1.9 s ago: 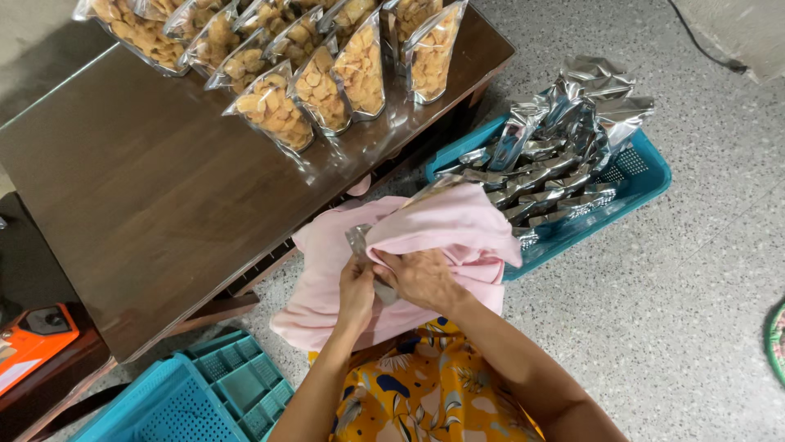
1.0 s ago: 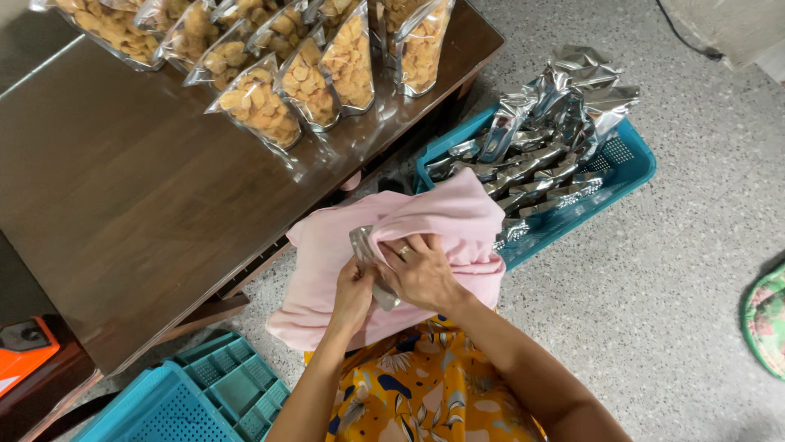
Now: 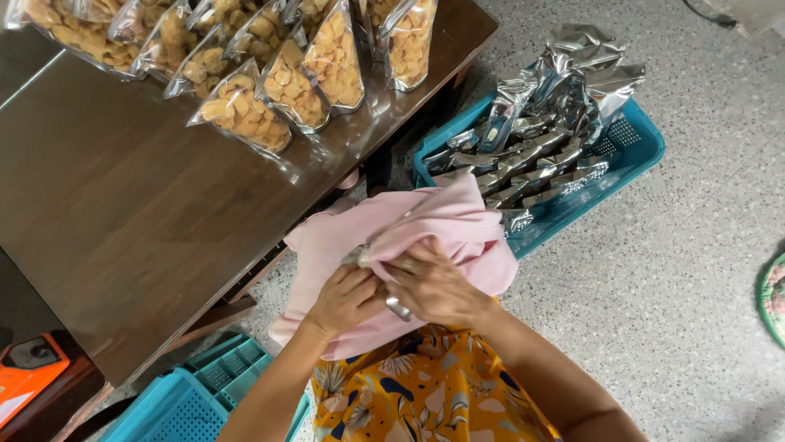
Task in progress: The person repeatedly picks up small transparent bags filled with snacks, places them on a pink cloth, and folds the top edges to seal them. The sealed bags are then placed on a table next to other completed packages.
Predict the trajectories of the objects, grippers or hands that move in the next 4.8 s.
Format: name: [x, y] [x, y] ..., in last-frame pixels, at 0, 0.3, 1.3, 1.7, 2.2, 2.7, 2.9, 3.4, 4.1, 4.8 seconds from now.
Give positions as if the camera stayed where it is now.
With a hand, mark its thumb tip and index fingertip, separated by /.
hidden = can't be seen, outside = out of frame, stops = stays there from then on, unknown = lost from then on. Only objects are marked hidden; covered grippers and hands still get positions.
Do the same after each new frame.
pink cloth: [399, 252] [385, 263] [388, 279] [445, 250] [390, 277] [387, 278] [386, 278] [383, 273] [383, 274] [392, 275]
left hand: [379, 291]/[384, 292] [375, 288]/[382, 284] [375, 278]/[377, 279] [410, 232]/[438, 229] [426, 194]/[430, 189] [419, 203]/[418, 197] [419, 206]/[422, 194] [416, 201]/[417, 192] [408, 199]/[411, 191] [433, 205]/[415, 190]
right hand: [407, 283]/[396, 258] [431, 208]/[429, 196] [460, 200]/[453, 209] [542, 216]/[517, 208] [473, 238]/[470, 241] [457, 245]/[456, 241] [441, 226]/[440, 218] [460, 250]/[457, 243] [449, 237]/[447, 233] [530, 249]/[499, 217]

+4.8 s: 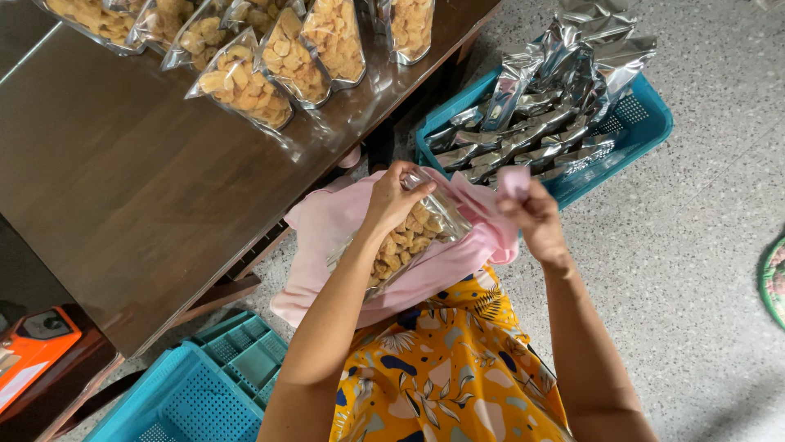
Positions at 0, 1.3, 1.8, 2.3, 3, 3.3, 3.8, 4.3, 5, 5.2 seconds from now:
clear and silver snack pouch: [407, 233] [405, 244] [396, 244] [395, 251] [392, 247] [399, 251] [394, 261] [204, 218] [68, 44] [85, 24]
left hand: [435, 186]/[416, 171] [411, 181]/[410, 179] [403, 184]/[403, 166] [412, 193]/[407, 188] [405, 186]/[402, 182] [412, 189]/[409, 187] [405, 201]/[403, 197] [146, 207]/[150, 192] [41, 42]/[31, 20] [41, 36]/outside
right hand: [533, 230]/[502, 197] [422, 189]/[420, 181] [442, 211]/[444, 201] [431, 204]/[434, 190] [453, 227]/[453, 223] [463, 230]/[461, 227] [453, 233]/[453, 222] [183, 163]/[180, 164] outside outside

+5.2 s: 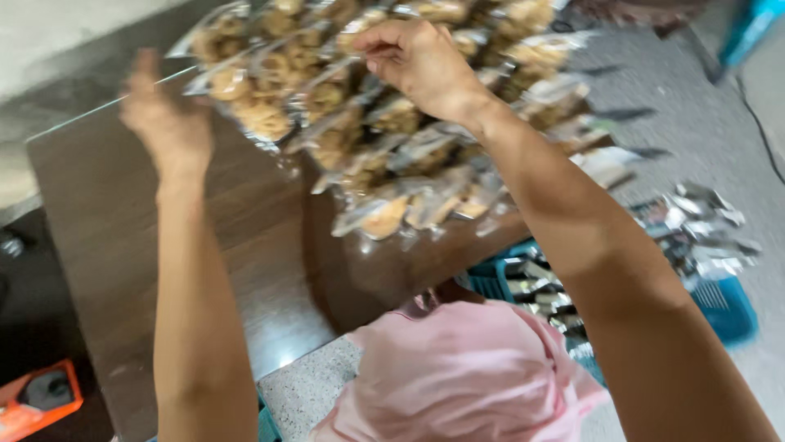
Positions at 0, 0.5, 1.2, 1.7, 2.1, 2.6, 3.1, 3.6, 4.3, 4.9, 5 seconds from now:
pink cloth: [460, 374] [460, 374] [460, 374] [460, 374] [460, 374] [468, 378] outside [486, 410] [473, 398] [551, 433] [514, 398]
clear and silver snack pouch: [600, 212] [600, 212] [598, 219] [642, 297] [539, 339] [479, 336] [494, 341] [468, 350] [441, 371] [473, 350] [450, 359]
left hand: [201, 95]/[154, 49] [549, 277]/[546, 264] [536, 299]/[535, 289] [629, 319]/[620, 274] [512, 369]/[508, 351] [434, 371]/[436, 363] [462, 364]/[462, 367] [442, 359]/[445, 362] [434, 375]/[438, 373] [432, 373]/[440, 369] [440, 371]/[445, 373]
right hand: [369, 58]/[360, 37] [699, 199]/[674, 199] [615, 213]/[616, 202] [670, 297]/[639, 284] [713, 359]/[684, 296] [579, 307]/[560, 318] outside/[704, 424] [501, 441]/[499, 401] [469, 368]/[476, 345] [606, 415]/[590, 378] [506, 409]/[511, 383]

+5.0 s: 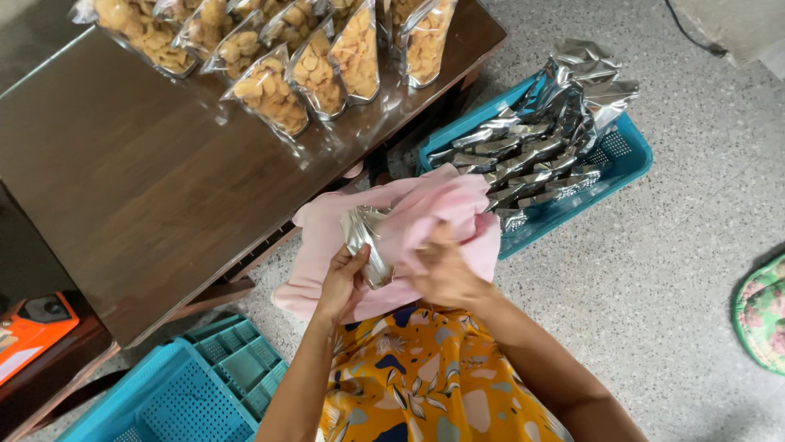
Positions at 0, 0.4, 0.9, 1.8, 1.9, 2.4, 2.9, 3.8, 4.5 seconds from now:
pink cloth: [405, 239] [394, 250] [432, 240] [401, 242] [394, 242] [385, 262] [418, 246] [380, 251] [382, 248]
clear and silver snack pouch: [370, 239] [388, 228] [424, 222] [392, 241] [391, 253] [396, 212] [391, 234] [400, 239] [403, 242]
left hand: [361, 249]/[366, 250] [357, 243]/[363, 242] [389, 272]/[398, 265] [372, 279]/[390, 263] [369, 285]/[381, 273] [314, 226]/[326, 206] [394, 179]/[399, 179] [405, 182]/[404, 179] [405, 186]/[404, 182]
right hand: [410, 259]/[412, 238] [444, 191]/[456, 181] [523, 250]/[508, 212] [407, 272]/[412, 232] [378, 253]/[380, 239] [447, 201]/[446, 192] [550, 236]/[515, 205] [426, 198]/[426, 194] [418, 191]/[418, 183]

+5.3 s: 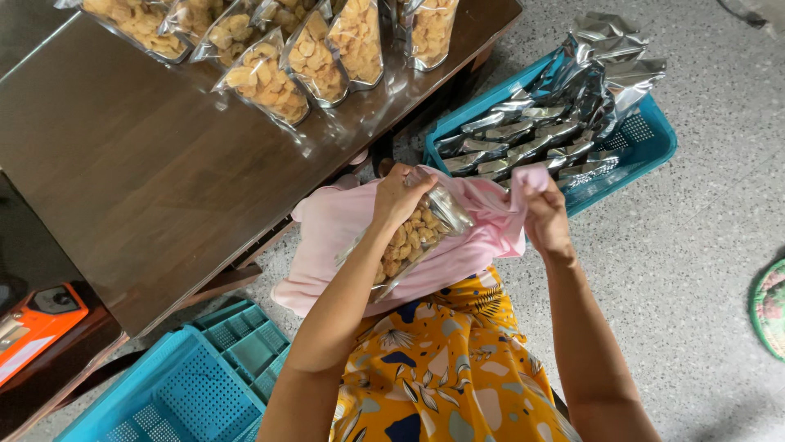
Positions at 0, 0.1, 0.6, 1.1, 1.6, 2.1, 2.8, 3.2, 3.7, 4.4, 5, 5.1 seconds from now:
clear and silver snack pouch: [415, 233] [417, 234] [406, 242] [412, 239] [412, 239] [410, 238] [354, 247] [174, 155] [139, 62] [131, 46] stops
clear and silver snack pouch: [632, 83] [632, 83] [632, 83] [632, 83] [632, 83] [632, 83] [632, 83] [632, 83] [632, 83] [632, 83] [632, 83] [617, 95]
left hand: [436, 177]/[418, 174] [436, 182]/[418, 175] [429, 186]/[424, 174] [409, 182]/[414, 177] [418, 181]/[418, 178] [425, 182]/[423, 181] [318, 196]/[323, 185] [96, 149]/[99, 136] [84, 56]/[79, 43] [468, 146]/[464, 148] [470, 177]/[464, 166] [472, 177]/[466, 166]
right hand: [523, 191]/[520, 182] [494, 198]/[492, 192] [438, 187]/[444, 176] [427, 186]/[432, 178] [443, 209]/[444, 203] [464, 228]/[459, 220] [381, 202]/[384, 200] [144, 101]/[138, 100] [111, 9]/outside [537, 104]/[534, 98] [630, 91]/[634, 76] [631, 100]/[629, 95]

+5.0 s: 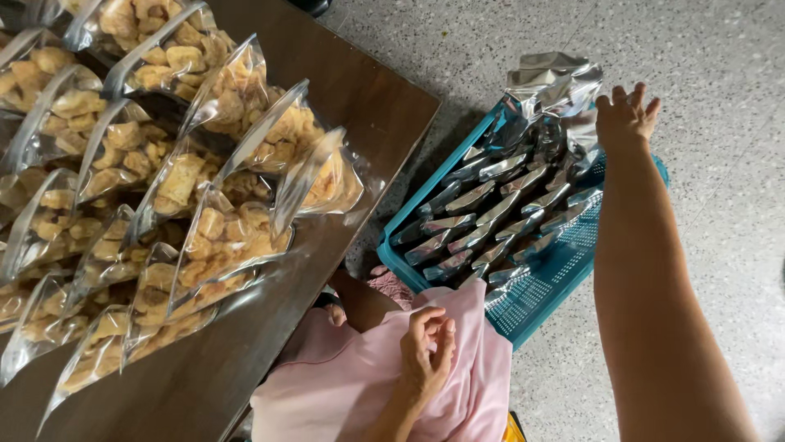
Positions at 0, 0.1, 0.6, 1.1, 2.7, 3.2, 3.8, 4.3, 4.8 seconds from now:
pink cloth: [386, 374] [386, 374] [386, 374] [386, 374] [412, 389] [385, 406] [414, 394] [373, 387] [441, 388]
clear and silver snack pouch: [584, 135] [591, 147] [530, 325] outside outside outside outside outside outside
left hand: [452, 326]/[441, 312] [455, 326]/[444, 312] [480, 358]/[449, 314] outside outside outside outside outside outside
right hand: [601, 117]/[599, 98] [604, 127]/[600, 120] [560, 268]/[526, 258] [459, 256]/[457, 227] outside/[490, 402] outside outside [381, 382]/[386, 362] outside/[562, 414]

